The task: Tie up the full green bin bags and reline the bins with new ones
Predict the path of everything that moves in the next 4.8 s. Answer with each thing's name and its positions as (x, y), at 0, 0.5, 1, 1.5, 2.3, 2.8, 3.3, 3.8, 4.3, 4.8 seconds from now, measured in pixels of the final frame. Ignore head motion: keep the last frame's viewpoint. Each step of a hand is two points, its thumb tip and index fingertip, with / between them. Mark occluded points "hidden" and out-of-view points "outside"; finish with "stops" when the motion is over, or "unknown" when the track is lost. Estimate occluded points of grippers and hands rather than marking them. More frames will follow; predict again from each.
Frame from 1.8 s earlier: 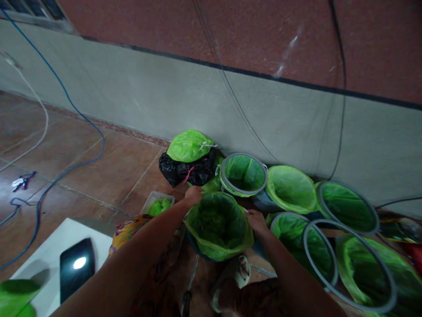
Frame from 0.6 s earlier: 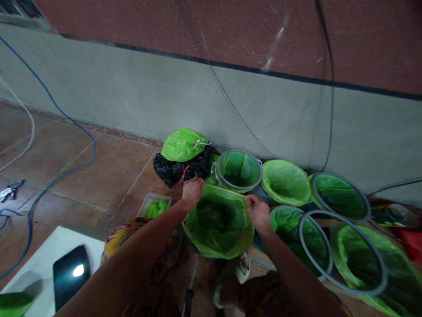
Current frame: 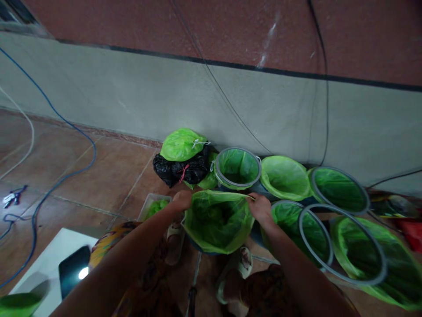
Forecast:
right hand: (247, 198)/(246, 199) (244, 206)/(247, 209) (251, 199)/(248, 197) (220, 200)/(218, 186) (238, 180)/(234, 186) (243, 209)/(244, 200) (228, 203)/(235, 214) (220, 201)/(221, 194) (229, 182)/(229, 193) (233, 187)/(233, 186)

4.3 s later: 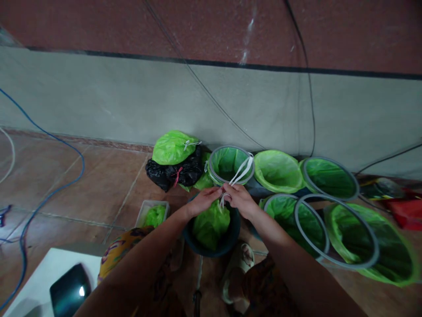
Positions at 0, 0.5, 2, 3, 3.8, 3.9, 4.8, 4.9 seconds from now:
left hand: (223, 190)/(225, 196) (214, 189)/(215, 197) (218, 205)/(223, 206) (216, 197)/(217, 199) (209, 200)/(201, 201) unknown
right hand: (221, 183)/(223, 193) (225, 187)/(226, 186) (223, 198)/(218, 198) (225, 191)/(221, 193) (237, 196)/(234, 200) (235, 192)/(233, 197) (218, 191)/(220, 198) (216, 193)/(220, 201)

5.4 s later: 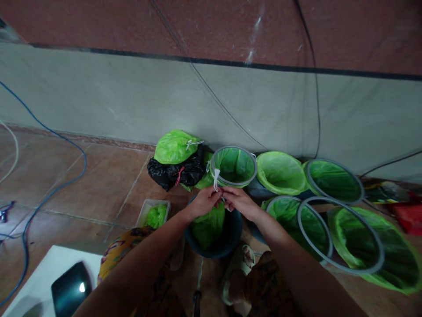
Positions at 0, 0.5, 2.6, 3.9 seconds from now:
full green drawstring bin bag: (208, 225) (207, 224) (211, 228) (187, 170)
left hand: (224, 193)/(222, 200) (221, 197)/(218, 197) (215, 215)/(212, 213) unknown
right hand: (221, 192)/(219, 193) (221, 196)/(222, 199) (223, 219)/(218, 211) (186, 161)/(198, 149)

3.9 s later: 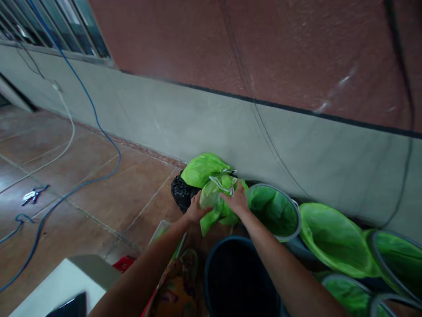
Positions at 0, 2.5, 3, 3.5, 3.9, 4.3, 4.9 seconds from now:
full green drawstring bin bag: (220, 201) (226, 193) stops
empty green bin bag: hidden (213, 237) (262, 263) (270, 264) (285, 293) (278, 273) (275, 291)
right hand: (221, 192)/(235, 180) (238, 264)/(230, 243) (384, 283)/(370, 270) (408, 284)/(389, 272) (333, 278)/(321, 261) (356, 278)/(343, 256) (310, 263)/(299, 251)

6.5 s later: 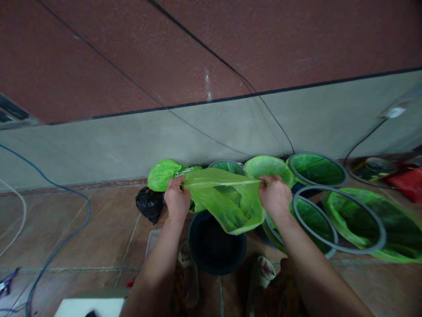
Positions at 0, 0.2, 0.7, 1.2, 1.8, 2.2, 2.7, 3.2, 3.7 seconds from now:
empty green bin bag: (228, 199) (224, 202) (229, 209) (230, 200) (271, 188) (259, 191) (239, 194) (228, 186) (236, 178)
left hand: (183, 191)/(186, 178) (195, 192)/(200, 180) (197, 191)/(202, 180) (189, 186)/(193, 178) (198, 191)/(205, 182) (192, 188)/(197, 181) (180, 187)/(185, 180) (168, 187)/(172, 181) (194, 195)/(198, 185)
right hand: (263, 183)/(258, 177) (233, 194)/(232, 177) (242, 185)/(234, 181) (256, 180)/(256, 171) (243, 182)/(243, 176) (246, 186)/(251, 166) (254, 193)/(254, 173) (264, 187)/(258, 179) (240, 193)/(230, 188)

